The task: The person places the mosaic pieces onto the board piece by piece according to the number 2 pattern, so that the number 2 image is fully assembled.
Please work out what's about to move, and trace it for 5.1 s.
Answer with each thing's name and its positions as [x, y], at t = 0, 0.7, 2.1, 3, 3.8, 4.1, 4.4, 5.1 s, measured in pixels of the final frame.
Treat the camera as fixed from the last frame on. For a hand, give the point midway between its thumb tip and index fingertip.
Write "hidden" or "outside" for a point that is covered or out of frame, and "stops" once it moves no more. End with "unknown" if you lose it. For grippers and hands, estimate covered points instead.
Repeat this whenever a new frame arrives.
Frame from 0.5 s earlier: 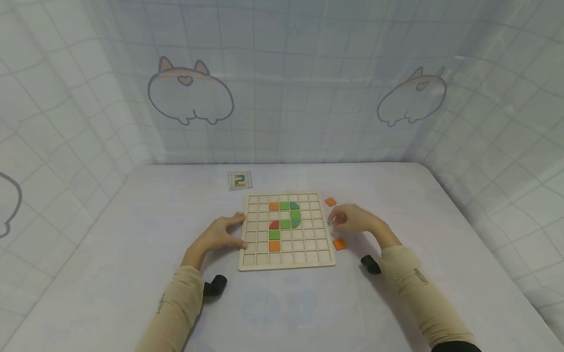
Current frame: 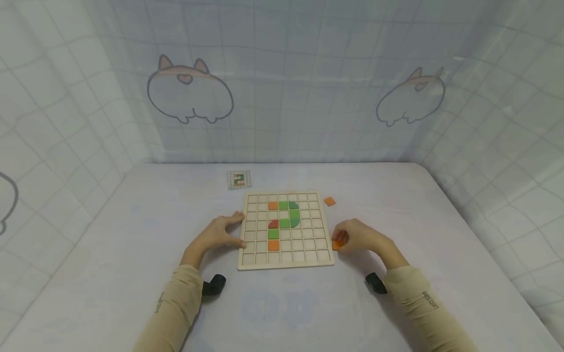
orange square mosaic tile: [337, 243] [295, 234] [285, 246] stops
orange square mosaic tile: [330, 201] [330, 201] [330, 201] [330, 201] [331, 204] [332, 204] [329, 207] [300, 235]
right hand: [331, 248] [287, 239] [274, 251] [317, 204] [324, 204] [324, 207] [321, 207] [289, 240]

